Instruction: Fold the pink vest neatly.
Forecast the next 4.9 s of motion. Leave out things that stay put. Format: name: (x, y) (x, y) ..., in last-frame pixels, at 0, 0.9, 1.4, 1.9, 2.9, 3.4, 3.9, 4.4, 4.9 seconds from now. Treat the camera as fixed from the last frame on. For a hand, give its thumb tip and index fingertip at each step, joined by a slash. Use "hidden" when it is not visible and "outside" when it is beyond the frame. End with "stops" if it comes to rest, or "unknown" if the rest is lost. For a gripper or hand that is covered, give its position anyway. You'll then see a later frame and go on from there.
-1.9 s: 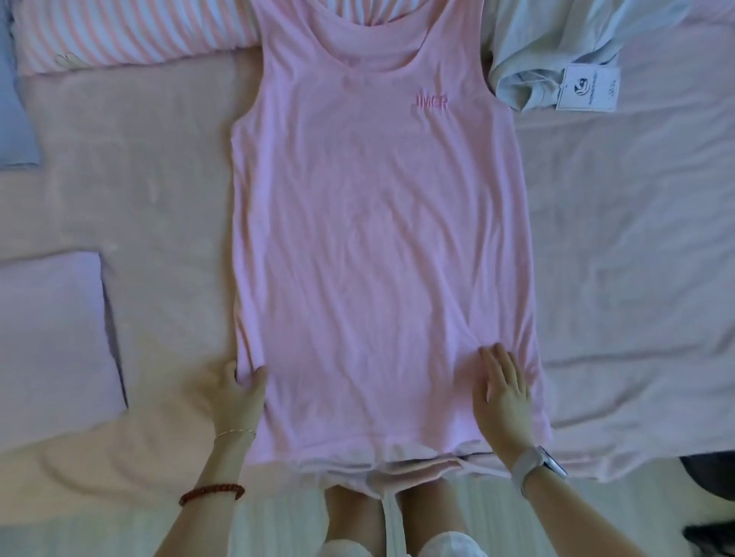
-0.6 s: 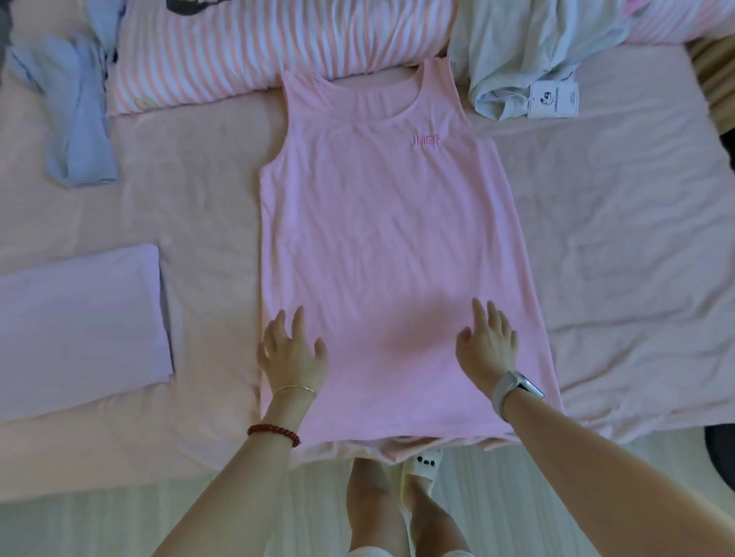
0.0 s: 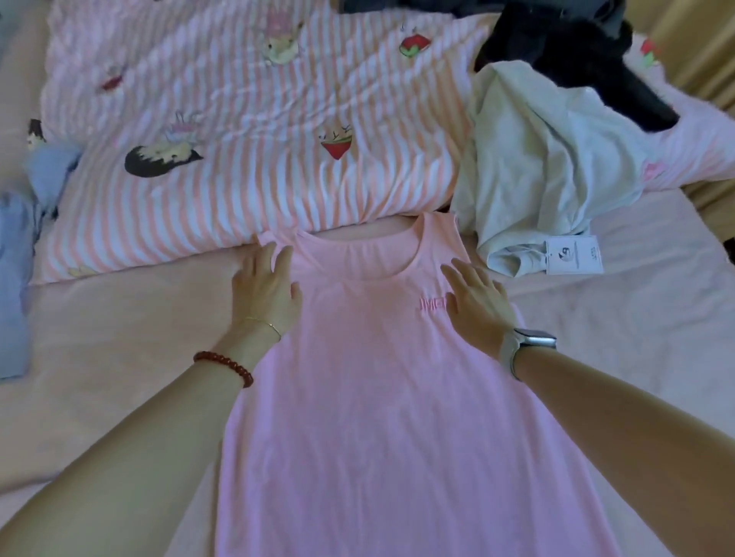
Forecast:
pink vest: (390, 425) (395, 433) (427, 516) outside outside outside outside outside outside
left hand: (289, 283)/(282, 246) (292, 231)/(290, 225) (287, 372)/(281, 369) outside outside (238, 488)/(231, 493) (176, 503)/(185, 498) (367, 536)/(361, 480) (476, 443)/(463, 423)
right hand: (449, 290)/(445, 259) (452, 215)/(452, 209) (521, 336)/(517, 330) outside outside (385, 528)/(372, 470) (371, 525)/(367, 466) (517, 471)/(514, 449) (563, 426)/(560, 436)

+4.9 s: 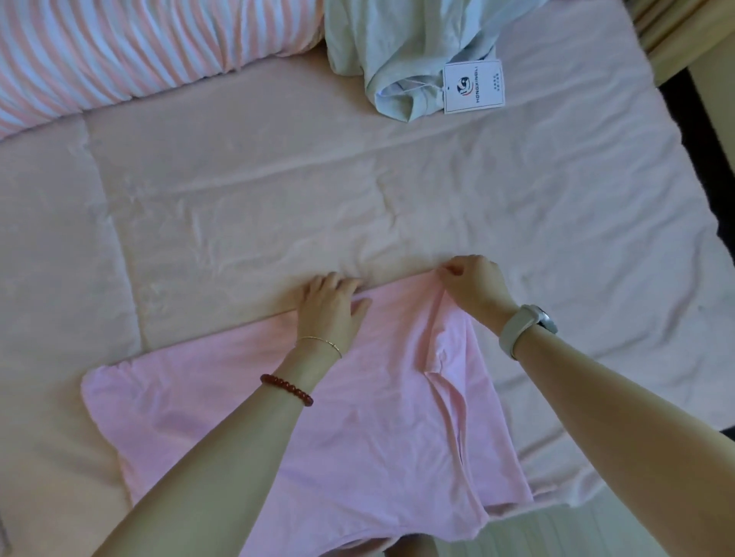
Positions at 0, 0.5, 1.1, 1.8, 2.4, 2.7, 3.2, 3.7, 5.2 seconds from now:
pink vest: (333, 419) (346, 413) (345, 410) (340, 426) (361, 424) (367, 420) (325, 421) (313, 442) (262, 434)
left hand: (364, 293)/(356, 279) (358, 296)/(353, 299) (353, 301)/(352, 304) (419, 305)/(431, 304) (459, 277)/(458, 264) (454, 258)/(450, 257) (424, 454)/(430, 398) (387, 433)/(389, 406) (258, 495)/(244, 485)
right hand: (446, 268)/(446, 279) (448, 272)/(465, 283) (474, 262)/(470, 276) (459, 357)/(462, 360) (489, 357)/(486, 378) (499, 360)/(497, 364) (502, 405)/(493, 407) (461, 387)/(461, 403) (230, 354)/(235, 355)

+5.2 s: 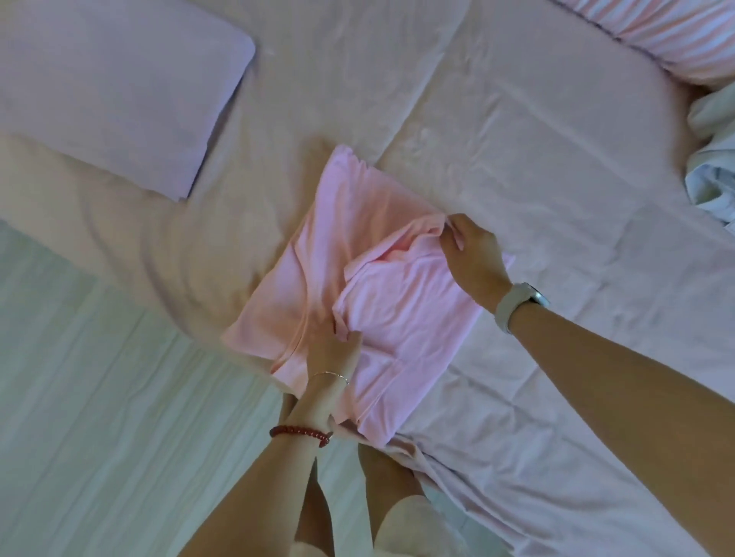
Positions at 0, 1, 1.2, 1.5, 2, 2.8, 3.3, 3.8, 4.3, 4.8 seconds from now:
pink vest: (373, 299) (351, 291) (353, 293) (357, 293) (356, 297) (356, 297) (352, 299) (405, 228) (455, 166) (427, 202)
left hand: (347, 332)/(332, 317) (268, 320)/(270, 309) (287, 345)/(286, 319) (239, 347)/(237, 327) (240, 339)/(207, 311) (372, 223)/(380, 189) (359, 172)/(362, 166) (422, 85)/(413, 90) (448, 46)/(441, 53) (342, 175)/(347, 183)
right hand: (445, 231)/(443, 234) (352, 138)/(350, 142) (354, 153)/(354, 126) (344, 250)/(327, 223) (340, 267)/(321, 227) (420, 253)/(419, 232) (461, 226)/(460, 224) (533, 167)/(532, 169) (573, 171)/(574, 168) (472, 280)/(468, 275)

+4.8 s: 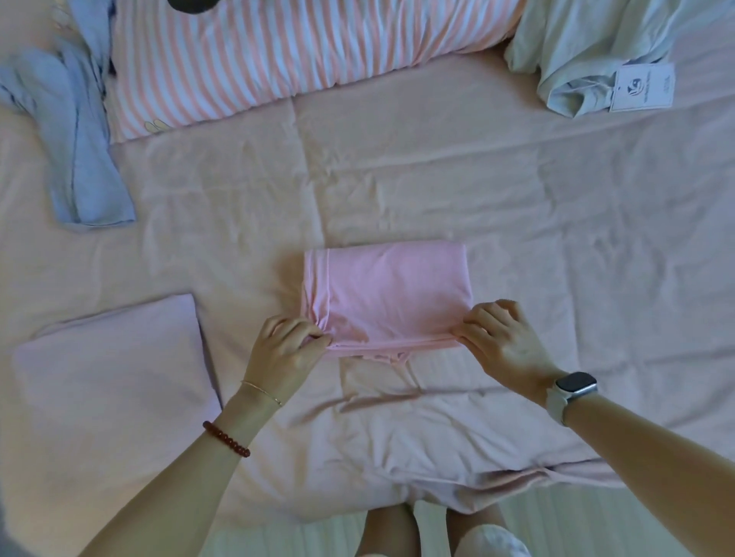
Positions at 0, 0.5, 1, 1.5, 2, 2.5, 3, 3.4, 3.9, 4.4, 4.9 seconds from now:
pink vest: (388, 299) (383, 299) (380, 300) (381, 302) (384, 299) (375, 305) stops
left hand: (317, 335)/(326, 340) (322, 276)/(310, 267) (304, 249)/(309, 242) (331, 251)/(329, 261) (326, 256)/(310, 249) (304, 298)/(301, 320) (299, 299)/(306, 313) (312, 304)/(302, 322) (284, 302)/(265, 291) (308, 282)/(288, 256) (326, 288)/(297, 258)
right hand: (467, 325)/(462, 326) (430, 301)/(418, 285) (399, 295)/(397, 273) (403, 302)/(398, 273) (444, 283)/(460, 268) (396, 333)/(384, 296) (383, 361)/(370, 318) (380, 356)/(367, 344) (458, 330)/(456, 306) (435, 288)/(450, 256) (426, 270)/(439, 237)

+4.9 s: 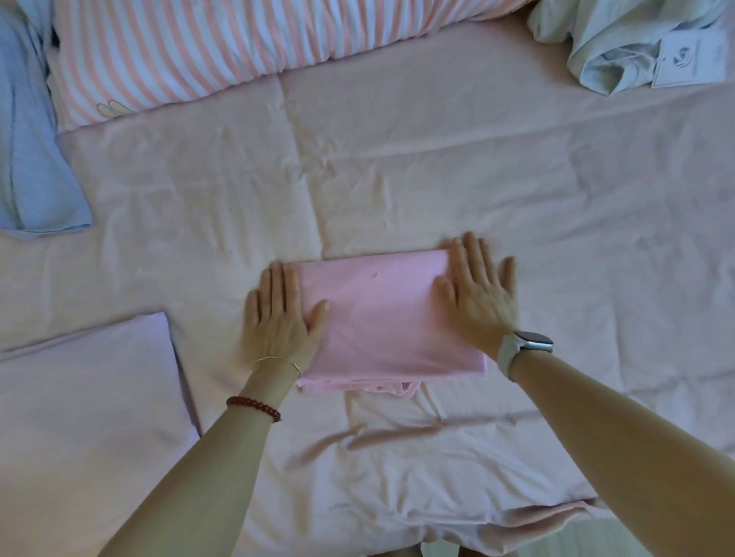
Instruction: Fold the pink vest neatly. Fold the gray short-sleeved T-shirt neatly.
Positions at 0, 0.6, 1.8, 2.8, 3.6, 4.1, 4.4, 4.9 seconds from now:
pink vest: (387, 318) (383, 320) outside (91, 438) stops
left hand: (325, 302)/(291, 266) (295, 307)/(296, 318) outside (68, 457)/(73, 414) outside outside outside outside
right hand: (442, 278)/(456, 238) (464, 313)/(465, 310) (103, 438)/(104, 423) (123, 443)/(120, 402) outside outside outside outside

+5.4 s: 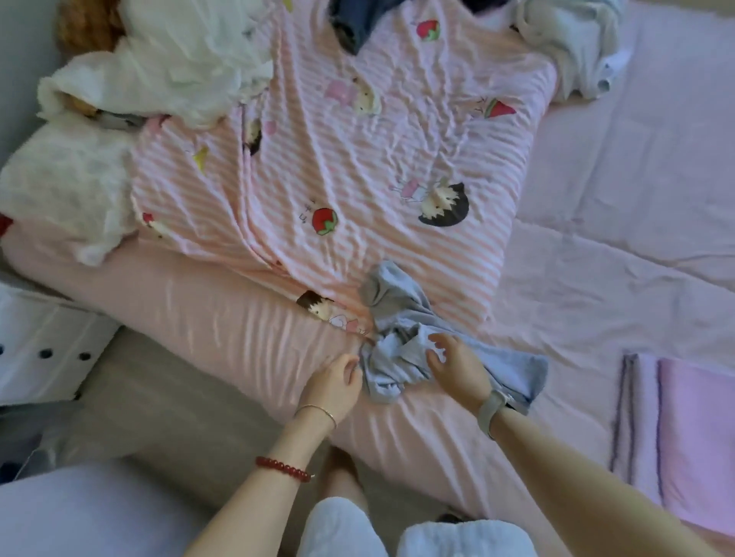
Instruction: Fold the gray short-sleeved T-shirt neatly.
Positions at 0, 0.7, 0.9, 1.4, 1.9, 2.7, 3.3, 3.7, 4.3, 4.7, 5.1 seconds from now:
gray short-sleeved T-shirt with dog print: (423, 345) (445, 337) (464, 335) (488, 254) (449, 206) (397, 314) (375, 308) (375, 336) (274, 334) (191, 393) (196, 393)
left hand: (355, 366)/(357, 357) (453, 341)/(461, 333) (467, 323)/(454, 325) (503, 181)/(505, 188) (389, 138)/(375, 152) (351, 264)/(350, 260) (339, 263)/(327, 260) (299, 295)/(275, 290) (174, 228)/(141, 222) (105, 284)/(110, 260) (126, 252)/(124, 266)
right hand: (430, 351)/(431, 337) (519, 317)/(509, 319) (589, 316)/(577, 315) (534, 270)/(552, 235) (514, 195)/(499, 177) (414, 242)/(404, 216) (455, 273)/(463, 278) (478, 313)/(474, 301) (498, 292)/(473, 273) (351, 377)/(343, 374) (374, 353)/(372, 328)

